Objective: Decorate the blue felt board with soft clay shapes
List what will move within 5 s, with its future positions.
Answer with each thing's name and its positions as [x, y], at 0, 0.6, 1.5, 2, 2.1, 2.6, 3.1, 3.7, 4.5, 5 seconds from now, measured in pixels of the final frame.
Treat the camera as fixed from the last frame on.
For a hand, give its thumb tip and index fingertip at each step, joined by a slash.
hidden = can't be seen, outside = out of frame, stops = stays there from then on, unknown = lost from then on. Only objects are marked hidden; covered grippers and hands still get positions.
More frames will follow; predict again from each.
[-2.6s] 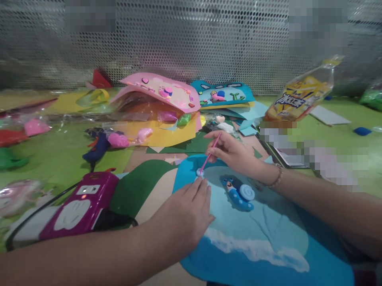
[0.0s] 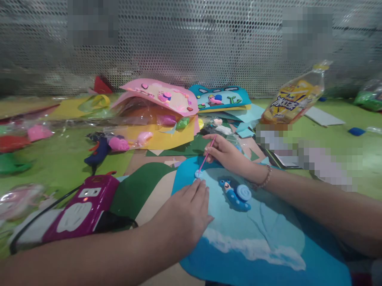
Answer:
right hand: [205, 148]/[202, 140] [214, 149]/[212, 155] [214, 153]/[209, 161] [215, 154]/[211, 163] [215, 154]/[211, 163] [207, 149]/[197, 149] [205, 153]/[194, 151] [205, 153]/[192, 150] [200, 152]/[190, 136] [203, 146]/[195, 135]

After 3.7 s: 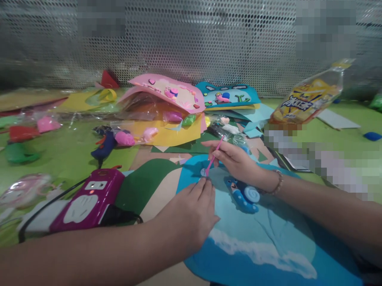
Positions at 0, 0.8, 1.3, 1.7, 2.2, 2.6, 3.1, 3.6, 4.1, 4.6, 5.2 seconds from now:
pink plastic clay sculpting tool: [213, 158] [209, 153] [211, 150] [209, 151] [208, 151] [207, 152] [214, 146] [221, 155] [221, 157] stops
right hand: [213, 151]/[200, 148] [207, 150]/[197, 133] [210, 144]/[202, 132] [209, 144]/[201, 133] [207, 146]/[200, 135] [205, 146]/[199, 149] [213, 138]/[209, 134] [223, 148]/[219, 157] [216, 155]/[215, 152] [215, 159]/[213, 154] [214, 161]/[212, 154]

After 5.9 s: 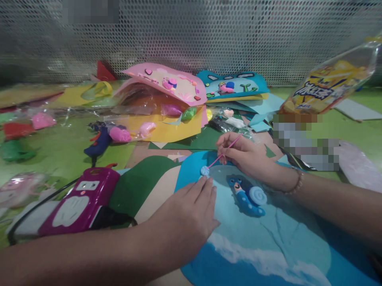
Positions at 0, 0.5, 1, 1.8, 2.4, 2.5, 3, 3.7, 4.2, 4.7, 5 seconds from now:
pink plastic clay sculpting tool: [224, 152] [226, 150] [221, 149] [217, 150] [216, 150] [217, 150] [217, 150] [220, 147] stops
right hand: [219, 151]/[219, 146] [222, 148]/[223, 142] [219, 143]/[220, 147] [213, 142]/[217, 148] [213, 143]/[218, 149] [212, 143]/[217, 149] [213, 143]/[218, 149] [213, 141]/[219, 148] [212, 141]/[218, 148] [216, 140]/[222, 147] [215, 143]/[221, 148]

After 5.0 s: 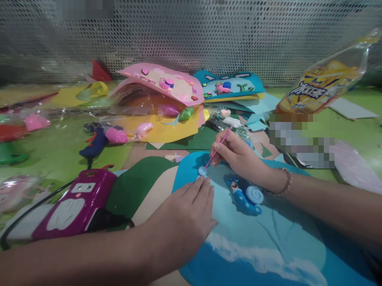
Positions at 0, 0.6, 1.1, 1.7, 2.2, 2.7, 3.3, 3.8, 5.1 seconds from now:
pink plastic clay sculpting tool: [217, 149] [218, 149] [217, 150] [221, 153] [223, 154] stops
right hand: [212, 143]/[218, 148] [212, 144]/[217, 149] [212, 144]/[217, 149] [213, 151]/[222, 154] [219, 146]/[218, 160] [220, 148]/[217, 165] [220, 151]/[217, 167] [219, 152]/[216, 170] [222, 149]/[214, 167]

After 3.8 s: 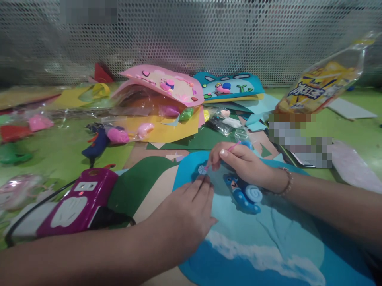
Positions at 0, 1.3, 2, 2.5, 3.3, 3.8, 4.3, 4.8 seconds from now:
right hand: [219, 151]/[216, 169] [221, 148]/[213, 166] [222, 152]/[212, 169] [226, 149]/[216, 168] [219, 154]/[212, 169] [217, 159]/[210, 174] [216, 158]/[209, 172] [217, 157]/[209, 169]

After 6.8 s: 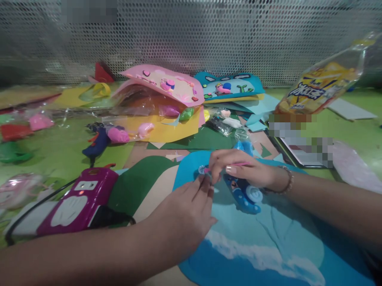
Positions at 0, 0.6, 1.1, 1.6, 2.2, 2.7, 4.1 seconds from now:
pink plastic clay sculpting tool: [228, 166] [226, 162] [228, 161] [218, 157] [213, 153] [219, 155] [219, 158]
right hand: [226, 170]/[216, 187] [229, 155]/[216, 179] [225, 143]/[213, 164] [217, 150]/[213, 161] [228, 139]/[210, 154] [209, 154]/[208, 160] [214, 154]/[212, 169]

